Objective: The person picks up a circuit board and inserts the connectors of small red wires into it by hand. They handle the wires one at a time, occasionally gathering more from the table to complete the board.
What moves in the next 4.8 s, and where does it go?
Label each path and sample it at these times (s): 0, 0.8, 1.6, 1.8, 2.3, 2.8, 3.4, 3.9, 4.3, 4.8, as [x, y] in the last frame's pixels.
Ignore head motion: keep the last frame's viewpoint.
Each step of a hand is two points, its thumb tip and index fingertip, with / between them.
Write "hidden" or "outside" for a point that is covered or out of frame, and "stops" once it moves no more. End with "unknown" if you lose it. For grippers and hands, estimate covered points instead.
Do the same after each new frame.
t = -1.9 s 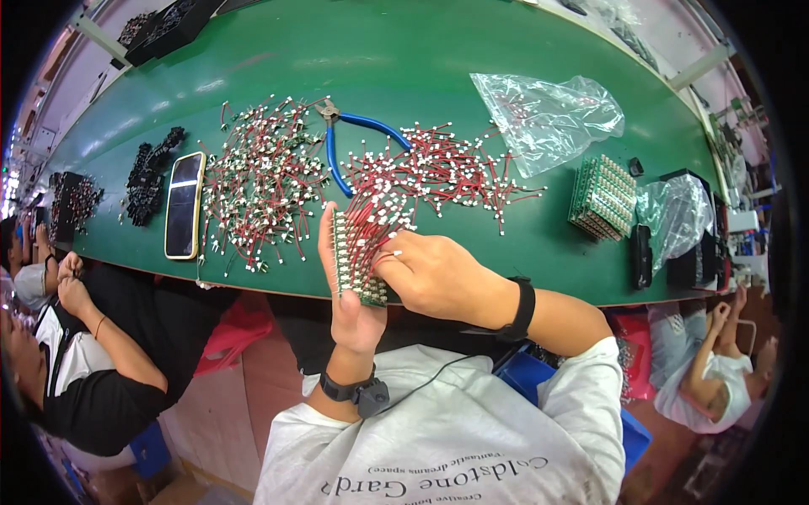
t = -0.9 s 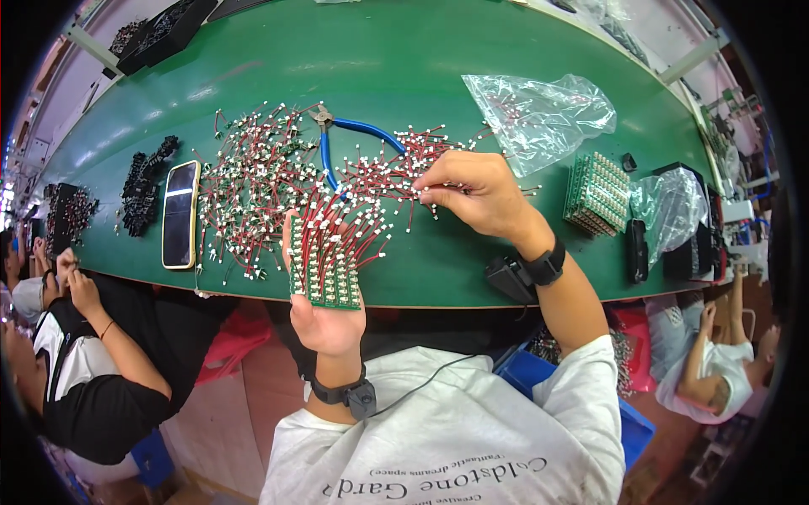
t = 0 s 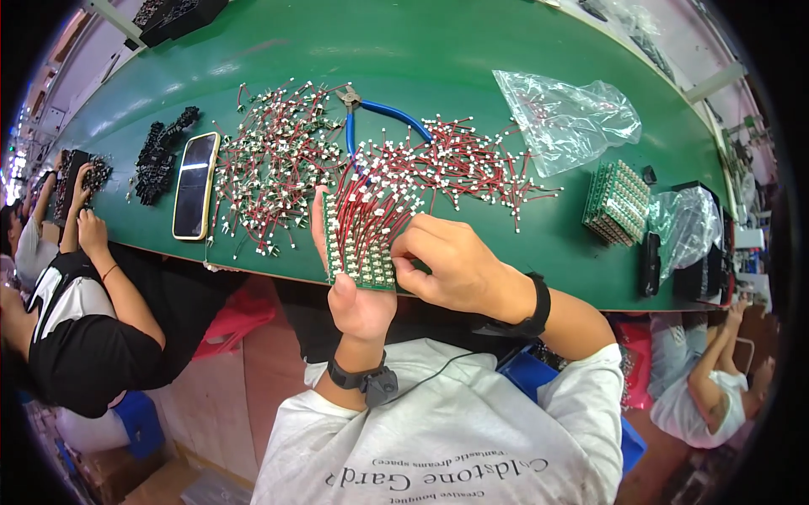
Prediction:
green circuit board panel: [359, 245] [357, 243] [360, 244] [366, 242] [364, 243] [341, 245] [332, 246] [326, 246] [342, 242] [367, 243]
red wire with white connectors: [396, 256] [402, 241] [406, 239] [403, 245] [398, 252] [401, 251] [392, 251] [385, 251] [394, 248] hidden
red wire with white connectors: hidden hidden hidden hidden hidden hidden [477, 163] [461, 206] [425, 246] [394, 252]
left hand: [337, 276]/[320, 193] [329, 276]/[321, 190] [337, 280]/[325, 193] [353, 279]/[333, 188] [335, 274]/[334, 190] [277, 269]/[314, 193] unknown
right hand: [403, 261]/[403, 254] [404, 263]/[405, 256] [404, 267]/[401, 256] [406, 266]/[402, 255] [409, 269]/[406, 257] [447, 201]/[449, 193] [483, 168]/[482, 157] [459, 197]/[446, 181] [425, 247]/[422, 244] [402, 272]/[397, 263]

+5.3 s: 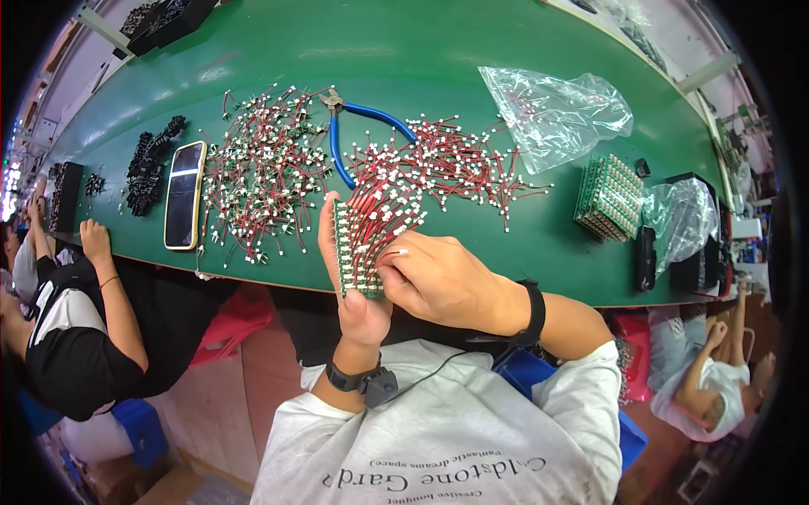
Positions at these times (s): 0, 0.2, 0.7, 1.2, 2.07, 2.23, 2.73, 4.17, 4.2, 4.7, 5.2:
green circuit board panel: [359, 250] [361, 249] [366, 248] [367, 247] [311, 250] [319, 248] [326, 252] [314, 249] [315, 249] [312, 254] [310, 261]
red wire with white connectors: [388, 256] [392, 253] [389, 257] [388, 259] [369, 250] [379, 250] hidden hidden hidden hidden hidden
red wire with white connectors: hidden hidden hidden hidden [404, 191] [408, 188] [371, 278] hidden hidden hidden hidden
red wire with white connectors: hidden hidden hidden hidden hidden hidden hidden [458, 218] [460, 218] [390, 258] [345, 281]
left hand: [347, 295]/[325, 196] [354, 290]/[330, 196] [364, 289]/[335, 195] [364, 286]/[340, 191] [261, 276]/[284, 206] [267, 273]/[293, 203] [293, 280]/[294, 201] [268, 277]/[285, 201] [270, 275]/[288, 200] [262, 279]/[290, 204] [259, 286]/[290, 213]
right hand: [389, 274]/[389, 265] [395, 275]/[397, 269] [399, 279]/[400, 270] [394, 269]/[403, 264] [412, 191]/[409, 187] [418, 175]/[415, 170] [384, 279]/[377, 275] [488, 234]/[473, 232] [486, 234]/[473, 233] [402, 266]/[400, 258] [363, 286]/[345, 279]

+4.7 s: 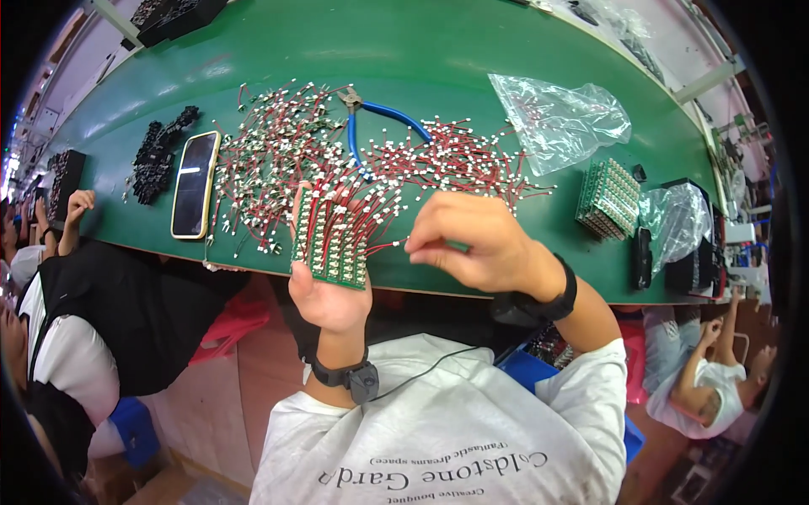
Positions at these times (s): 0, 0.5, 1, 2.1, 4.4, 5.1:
green circuit board panel: [331, 242] [329, 249] [340, 247] [309, 252] [334, 251] [340, 251]
red wire with white connectors: [410, 247] [363, 270] [372, 267] [367, 259] hidden hidden
left hand: [281, 265]/[310, 194] [277, 273]/[310, 202] [303, 271]/[316, 196] [265, 283]/[284, 204] [320, 290]/[308, 198] [321, 290]/[318, 197]
right hand: [420, 256]/[420, 247] [380, 275]/[365, 267] [384, 273]/[375, 263] [406, 224]/[396, 205] [373, 288]/[380, 288] [376, 286]/[377, 282]

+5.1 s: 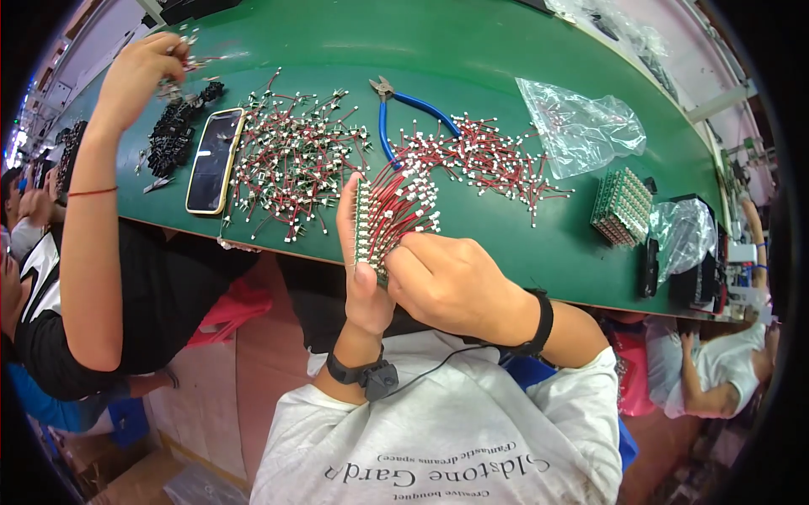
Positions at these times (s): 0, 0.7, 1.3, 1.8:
green circuit board panel: [372, 232] [333, 229] [330, 229] [346, 228]
red wire with white connectors: [391, 263] [388, 240] [386, 240] hidden
red wire with white connectors: hidden hidden [429, 169] [397, 274]
left hand: [355, 267]/[349, 179] [292, 255]/[306, 179] [280, 247]/[304, 183] [297, 242]/[325, 179]
right hand: [402, 271]/[405, 267] [432, 160]/[435, 153] [438, 167]/[430, 160] [411, 275]/[405, 269]

